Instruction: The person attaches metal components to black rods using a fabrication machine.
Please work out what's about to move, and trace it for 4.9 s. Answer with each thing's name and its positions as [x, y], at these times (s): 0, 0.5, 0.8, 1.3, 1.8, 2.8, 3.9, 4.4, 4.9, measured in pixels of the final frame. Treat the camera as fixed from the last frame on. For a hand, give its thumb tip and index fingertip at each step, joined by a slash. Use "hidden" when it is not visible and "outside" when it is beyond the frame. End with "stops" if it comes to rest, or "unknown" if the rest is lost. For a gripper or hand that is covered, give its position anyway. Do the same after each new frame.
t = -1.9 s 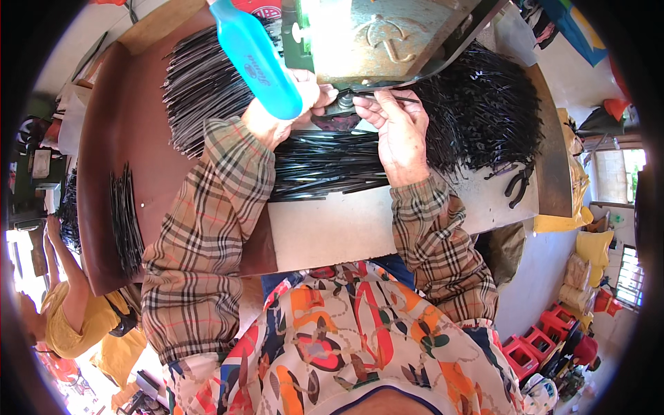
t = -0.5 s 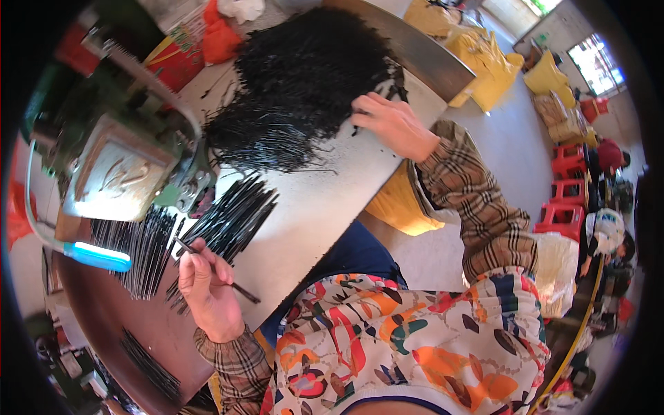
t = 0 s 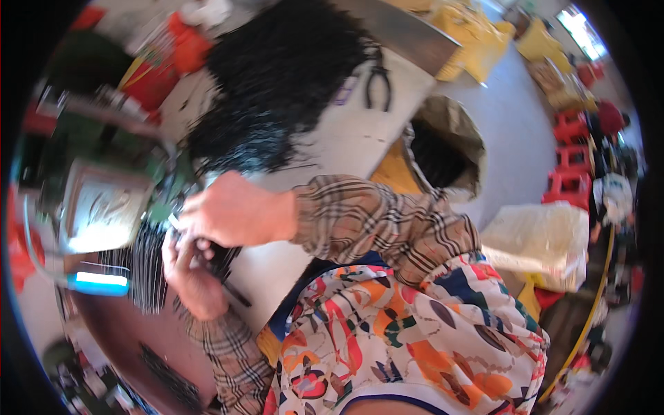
black folding rod assembly: [213, 272] [206, 264] [208, 265] [206, 255] [174, 218] [193, 263] [192, 253] [196, 257] [179, 326]
long thin black tipped rod: hidden [242, 249] [246, 248] [237, 243] [237, 237] [239, 237] [222, 241] [226, 240] hidden
left hand: [187, 235]/[182, 222] [197, 228]/[192, 210] [194, 226]/[189, 209] [196, 218]/[186, 199] [188, 212]/[184, 193] [201, 248]/[208, 240] [201, 233]/[205, 233] [202, 234]/[207, 228] [184, 326]/[178, 313]
right hand: [206, 233]/[201, 227] [197, 216]/[202, 220] [201, 217]/[205, 218] [193, 208]/[199, 215] [187, 197]/[193, 204] [186, 200]/[196, 204] [188, 199]/[190, 197] [183, 199]/[190, 202] [239, 216]/[241, 204]

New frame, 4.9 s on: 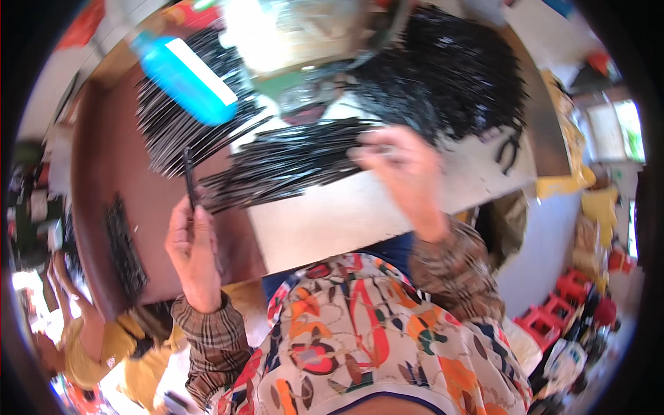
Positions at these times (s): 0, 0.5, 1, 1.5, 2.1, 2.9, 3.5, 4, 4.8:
black folding rod assembly: [197, 207] [132, 234] hidden hidden hidden hidden hidden hidden hidden
short black channel rod: hidden hidden hidden [282, 190] [294, 154] [293, 126] [301, 126] [300, 104] [300, 95]
thin hooked metal wire: hidden hidden hidden hidden [405, 142] [334, 129] [332, 118] [326, 90] [323, 86]
left hand: [202, 210]/[203, 192] [171, 225]/[160, 214] [282, 206]/[283, 197] [264, 191]/[263, 189] [313, 148]/[324, 136] [305, 131]/[303, 124] [301, 129]/[303, 114] [297, 103]/[301, 86] [294, 101]/[297, 92]
right hand: [360, 152]/[368, 144] [440, 164]/[445, 161] [443, 170]/[453, 161] [437, 165]/[442, 160] [418, 149]/[422, 145] [344, 140]/[340, 129] [339, 128]/[337, 121] [330, 96]/[329, 95] [331, 94]/[328, 94]

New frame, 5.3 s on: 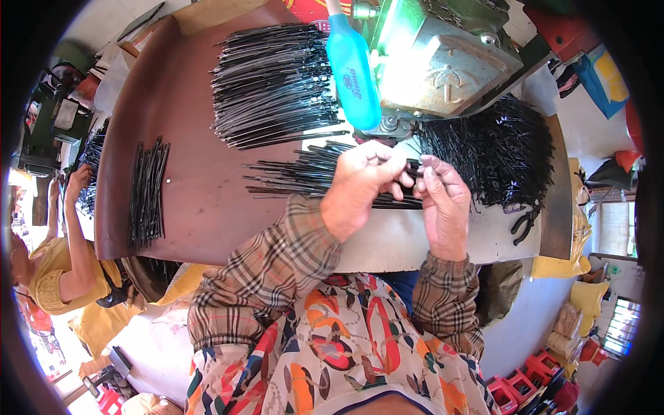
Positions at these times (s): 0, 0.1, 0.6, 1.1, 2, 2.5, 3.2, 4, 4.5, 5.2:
short black channel rod: [411, 168] [413, 170] [404, 186] [404, 164] [404, 160] [407, 156] [412, 155] [416, 148] [409, 141] [413, 140]
thin hooked metal wire: [420, 158] [414, 155] [403, 162] [394, 136] [396, 134] [398, 129] [398, 129] hidden hidden hidden
long black channel rod: hidden [318, 135] [317, 135] [359, 139] [364, 138] [367, 136] [382, 131] [360, 137] [377, 130] [378, 135]
left hand: [402, 159]/[405, 161] [401, 164]/[402, 166] [309, 141]/[313, 135] [352, 147]/[366, 125] [354, 144]/[372, 123] [359, 141]/[377, 121] [351, 153]/[381, 126] [341, 147]/[343, 139] [366, 130]/[367, 131] [369, 132]/[368, 136]
right hand: [428, 173]/[424, 158] [421, 168]/[415, 158] [404, 172]/[396, 169] [396, 148]/[385, 139] [395, 145]/[385, 137] [399, 140]/[390, 132] [403, 140]/[391, 137] [410, 136]/[402, 138] [416, 134]/[410, 135] [415, 134]/[412, 134]

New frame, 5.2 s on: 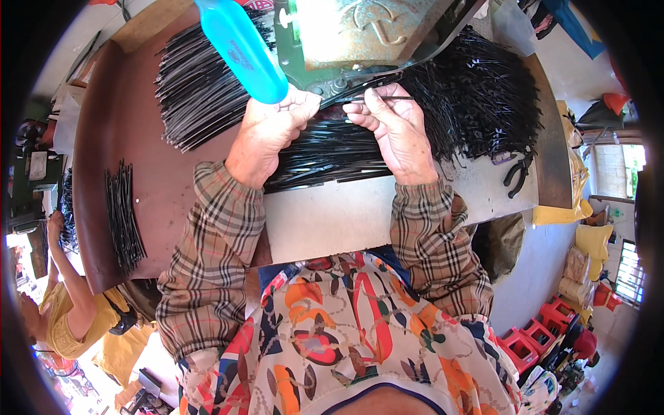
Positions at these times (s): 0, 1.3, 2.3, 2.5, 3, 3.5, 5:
short black channel rod: [371, 100] [375, 83] [375, 83] [378, 85] [376, 84] hidden hidden
long black channel rod: [324, 103] [326, 82] [325, 82] [330, 81] [331, 78] [330, 184] [314, 144]
left hand: [317, 101]/[319, 106] [328, 84]/[323, 78] [312, 88]/[321, 77] [321, 81]/[324, 77] [320, 76]/[307, 89] [303, 170]/[306, 164] [332, 120]/[332, 98]
right hand: [372, 93]/[369, 94] [377, 78]/[371, 76] [377, 77]/[371, 75] [377, 79]/[369, 76] [375, 76]/[373, 75] [421, 156]/[424, 148] [338, 109]/[331, 109]

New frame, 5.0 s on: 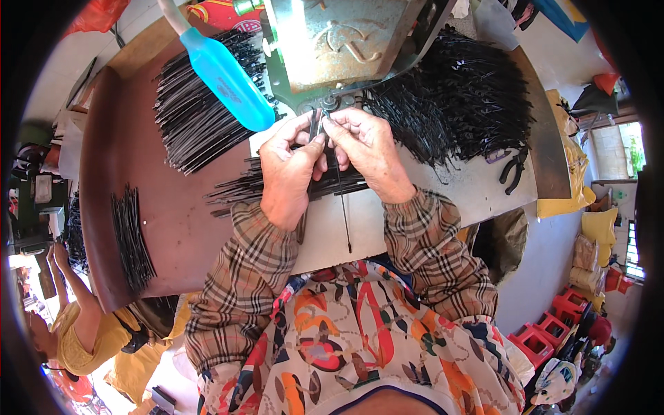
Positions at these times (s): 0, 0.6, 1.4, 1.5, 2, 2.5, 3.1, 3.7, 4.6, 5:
long black channel rod: [308, 161] [320, 115] [320, 117] [320, 117] [308, 169] [309, 165] [313, 157] [313, 157] [304, 186] [152, 219]
long thin black tipped rod: [339, 182] [344, 176] [341, 176] [341, 176] [346, 181] [330, 178] [326, 167] [333, 172] [304, 193] hidden
left hand: [324, 137]/[322, 115] [333, 122]/[329, 99] [331, 118]/[327, 96] [330, 119]/[326, 97] [322, 138]/[327, 131] [320, 171]/[322, 170] [323, 154]/[327, 156] [323, 155]/[330, 153] [304, 169]/[316, 165] [159, 222]/[149, 209]
right hand: [329, 125]/[323, 125] [334, 108]/[327, 116] [332, 106]/[327, 114] [335, 105]/[330, 113] [334, 103]/[333, 116] [330, 109]/[328, 118] [331, 108]/[328, 111] [328, 107]/[328, 109] [321, 127]/[318, 133] [372, 188]/[375, 180]

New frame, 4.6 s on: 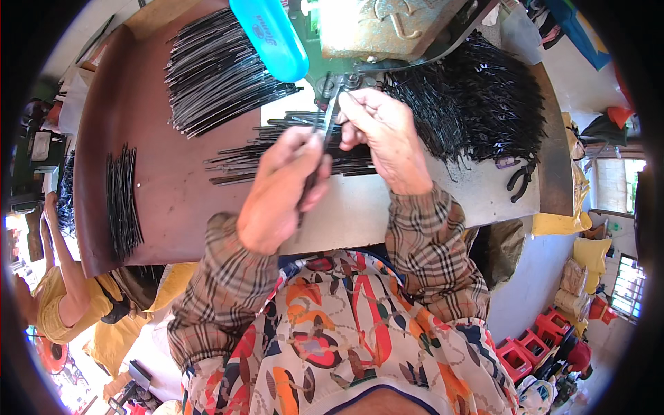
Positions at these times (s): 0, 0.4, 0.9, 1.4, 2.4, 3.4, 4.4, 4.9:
long black channel rod: [315, 161] [145, 180] hidden hidden hidden hidden hidden hidden
short black channel rod: hidden hidden [298, 176] [352, 177] [341, 129] [327, 109] [328, 92] [342, 80]
thin hooked metal wire: hidden hidden hidden [433, 148] [366, 130] [351, 111] [357, 84] [362, 81]
left hand: [319, 142]/[330, 141] [151, 185]/[142, 170] [296, 187]/[294, 176] [339, 181]/[348, 173] [347, 133]/[353, 132] [324, 119]/[332, 109] [328, 97]/[337, 81] [316, 95]/[332, 80]
right hand: [343, 102]/[338, 108] [384, 174]/[388, 167] [378, 180]/[386, 174] [431, 160]/[436, 156] [376, 139]/[376, 125] [363, 118]/[361, 111] [363, 91]/[359, 89] [365, 89]/[360, 90]

